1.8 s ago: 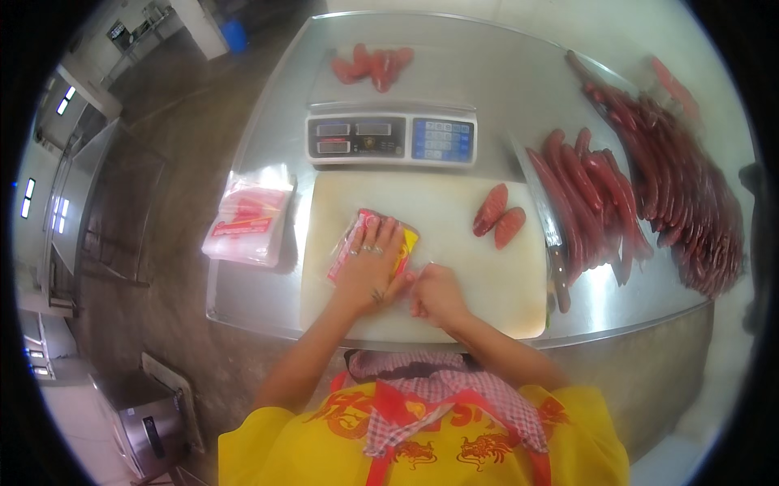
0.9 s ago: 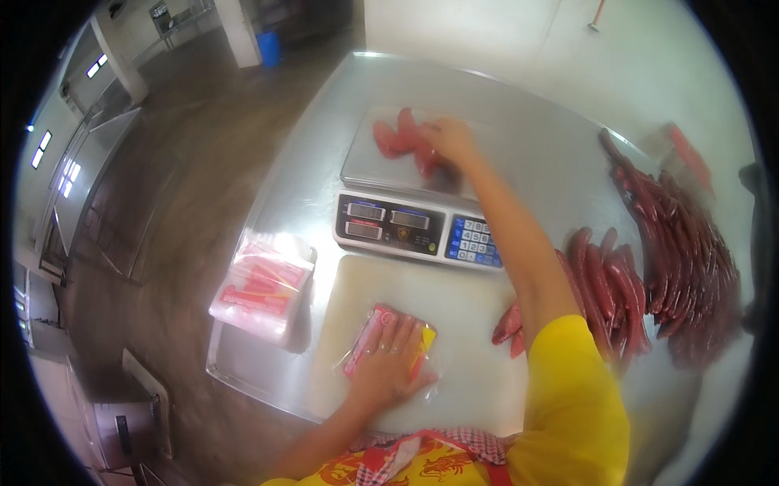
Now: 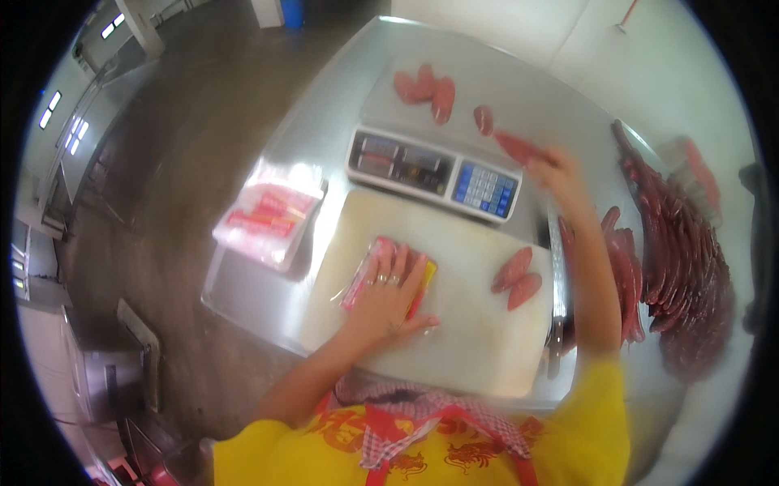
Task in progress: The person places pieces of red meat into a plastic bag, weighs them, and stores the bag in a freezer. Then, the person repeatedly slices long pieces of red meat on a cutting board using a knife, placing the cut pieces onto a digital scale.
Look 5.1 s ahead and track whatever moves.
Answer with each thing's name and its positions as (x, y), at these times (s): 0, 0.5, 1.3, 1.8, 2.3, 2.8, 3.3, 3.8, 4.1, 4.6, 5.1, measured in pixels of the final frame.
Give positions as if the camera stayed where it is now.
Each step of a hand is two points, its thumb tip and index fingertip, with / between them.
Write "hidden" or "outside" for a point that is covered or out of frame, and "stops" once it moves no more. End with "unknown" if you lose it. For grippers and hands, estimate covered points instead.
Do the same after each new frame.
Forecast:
clear plastic bag with red and yellow print: (389, 279) (390, 283) (388, 295) (398, 299) (389, 293) stops
red sausage slice: (521, 149) (445, 321) hidden hidden hidden hidden hidden hidden hidden hidden hidden
red sausage slice: (443, 100) (443, 100) (443, 100) (443, 100) (443, 100) (443, 100) (444, 119) (464, 339) (437, 326) hidden hidden
left hand: (437, 323)/(417, 260) (428, 320)/(423, 286) (434, 328)/(439, 297) (414, 309)/(409, 273) (418, 318)/(410, 277) (425, 328)/(403, 278) (428, 338)/(400, 279) (433, 316)/(426, 286) (432, 310)/(425, 276) (437, 311)/(431, 276) (437, 314)/(434, 278)
right hand: (534, 164)/(530, 157) (452, 332)/(439, 296) (417, 314)/(407, 296) (427, 340)/(433, 323) (422, 302)/(430, 293) (441, 307)/(441, 307) (438, 101)/(447, 106) (475, 332)/(466, 328) (442, 332)/(435, 303) (425, 298)/(419, 279) (461, 282)/(470, 282)

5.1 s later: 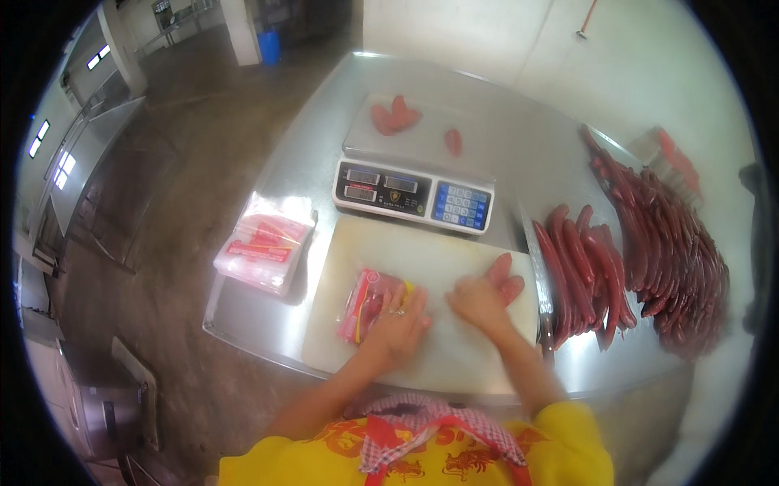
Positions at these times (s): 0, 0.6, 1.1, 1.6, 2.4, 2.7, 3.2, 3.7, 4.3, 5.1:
red sausage slice: (408, 118) (409, 121) (475, 327) hidden hidden hidden hidden hidden hidden hidden
red sausage slice: (382, 119) (382, 119) (382, 119) (382, 119) (374, 126) (427, 209) (437, 328) hidden hidden hidden
red sausage slice: (399, 107) (399, 107) (399, 107) (399, 107) (399, 107) (399, 107) (399, 107) (399, 107) (397, 134) hidden
left hand: (428, 322)/(422, 290) (423, 343)/(386, 303) (435, 334)/(416, 298) (429, 330)/(418, 296) (443, 354)/(396, 297) (432, 339)/(419, 300) (435, 328)/(422, 299) (435, 335)/(424, 305) (437, 348)/(428, 310) (437, 326)/(424, 295)
right hand: (448, 292)/(457, 292) (408, 126)/(415, 117) (482, 336)/(472, 318) (412, 312)/(414, 323) (373, 125)/(385, 123) (438, 216)/(439, 203) (424, 330)/(412, 313) (451, 265)/(454, 268) (394, 120)/(400, 117) (422, 322)/(423, 325)

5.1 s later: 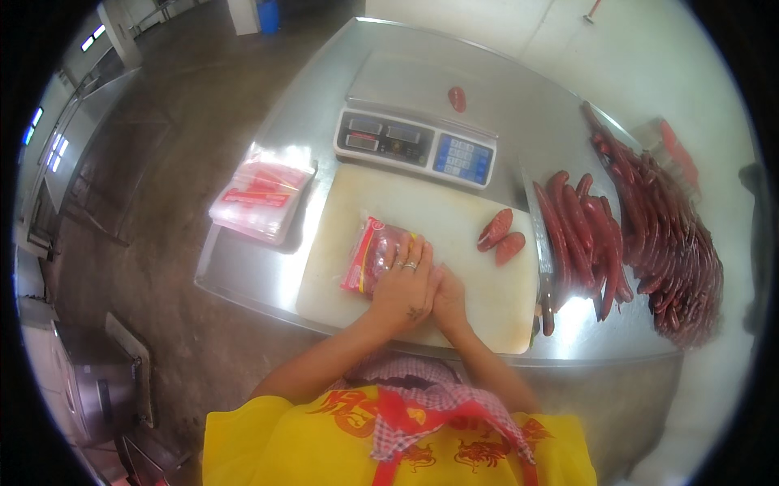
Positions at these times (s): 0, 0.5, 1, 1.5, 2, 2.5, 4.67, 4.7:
clear plastic bag with red and yellow print: (385, 259) (384, 255) (394, 266) (396, 257) (462, 283) (499, 323) outside outside
left hand: (438, 277)/(425, 245) (432, 268)/(423, 244) (419, 247)/(410, 211) (390, 236)/(391, 212) (447, 290)/(453, 246) (496, 284)/(497, 286) outside outside
right hand: (422, 275)/(423, 277) (407, 280)/(402, 266) (405, 317)/(395, 306) (429, 270)/(420, 268) (546, 233)/(535, 203) (525, 316)/(522, 308) outside outside

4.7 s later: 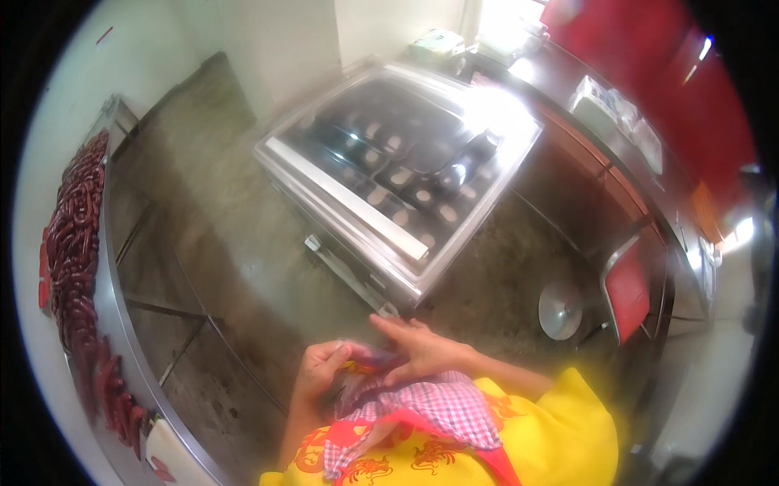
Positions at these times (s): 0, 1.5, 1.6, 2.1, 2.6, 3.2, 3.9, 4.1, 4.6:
clear plastic bag with red and yellow print: (368, 361) (350, 382) (363, 383) (389, 364) (394, 377) (397, 392) (411, 405) (418, 409) (410, 404)
black plastic tray with holes: (431, 193) (441, 184) (445, 176) (467, 177) (432, 170) (425, 187) (426, 197) stops
left hand: (345, 346)/(362, 353) (348, 388)/(343, 393) (363, 387)/(359, 392) (385, 364)/(380, 373) (388, 380)/(384, 391) (393, 396)/(392, 402) (402, 401)/(405, 410) (401, 398)/(405, 408) (399, 393)/(402, 403)
right hand: (390, 375)/(378, 329) (406, 230)/(404, 228) (408, 213)/(404, 208) (503, 178)/(494, 166) (499, 135)/(491, 133) (487, 142)/(483, 137) (348, 177)/(352, 173) (333, 188)/(342, 180) (339, 195)/(338, 191)

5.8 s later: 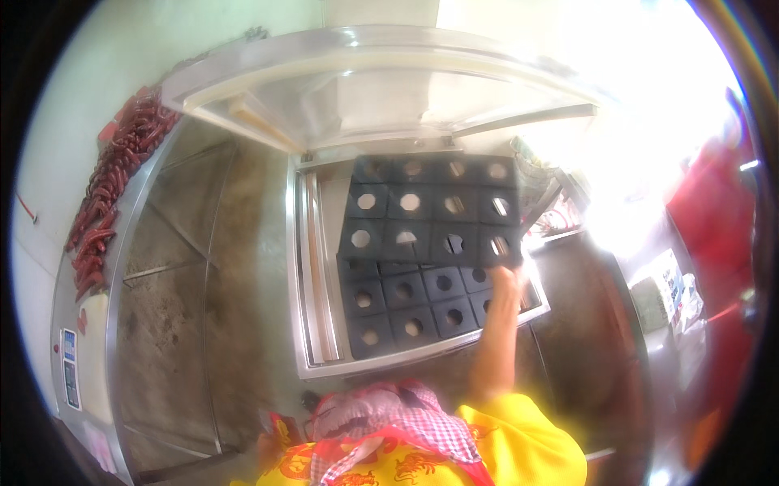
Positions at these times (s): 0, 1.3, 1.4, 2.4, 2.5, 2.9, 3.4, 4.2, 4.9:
clear plastic bag with red and yellow print: (282, 431) (241, 428) (238, 424) (335, 311) (337, 315) (309, 328) (221, 348) hidden hidden
black plastic tray with holes: (420, 304) (422, 300) (422, 299) (403, 280) (403, 280) (403, 280) (403, 280) hidden hidden
black plastic tray with holes: (431, 209) (391, 203) (391, 203) (391, 203) (391, 203) (391, 203) (391, 203) hidden hidden
left hand: (277, 433)/(274, 440) (243, 438)/(243, 441) (231, 431)/(232, 432) (319, 324)/(322, 323) (313, 330)/(308, 324) (258, 356)/(254, 350) (147, 411)/(147, 408) (112, 413)/(110, 414) (85, 318)/(85, 318)
right hand: (521, 248)/(513, 237) (390, 292)/(411, 260) (388, 293)/(410, 261) (359, 293)/(361, 289) (361, 295)/(376, 277) (342, 312)/(344, 292) (169, 385)/(173, 378) (72, 314)/(74, 311) (89, 314)/(89, 307)

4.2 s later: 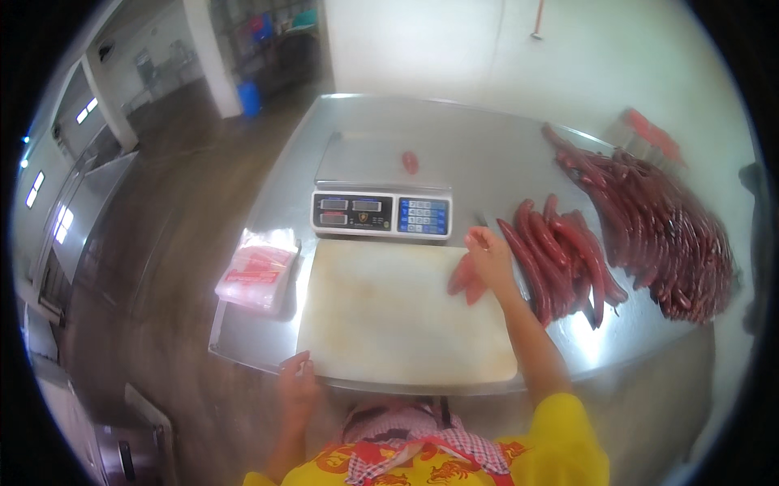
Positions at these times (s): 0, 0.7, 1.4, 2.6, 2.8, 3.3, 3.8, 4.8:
digital scale: (383, 190) (383, 190) (384, 194) (346, 186) stops
long knife with wooden handle: (520, 275) (520, 275) (520, 275) (520, 275) (518, 278) (512, 281) (579, 225) (646, 304)
left hand: (308, 362)/(305, 353) (463, 261)/(462, 251) (350, 134)/(351, 141) (318, 290)/(309, 272) (333, 291)/(313, 278) (323, 279)/(306, 283) (334, 275)/(313, 281) (522, 279)/(531, 260)
right hand: (467, 245)/(472, 236) (471, 270)/(482, 262) (454, 165)/(462, 169) (518, 315)/(529, 304) (525, 336)/(537, 320) (528, 341)/(535, 325) (565, 311)/(562, 310) (601, 355)/(598, 359)

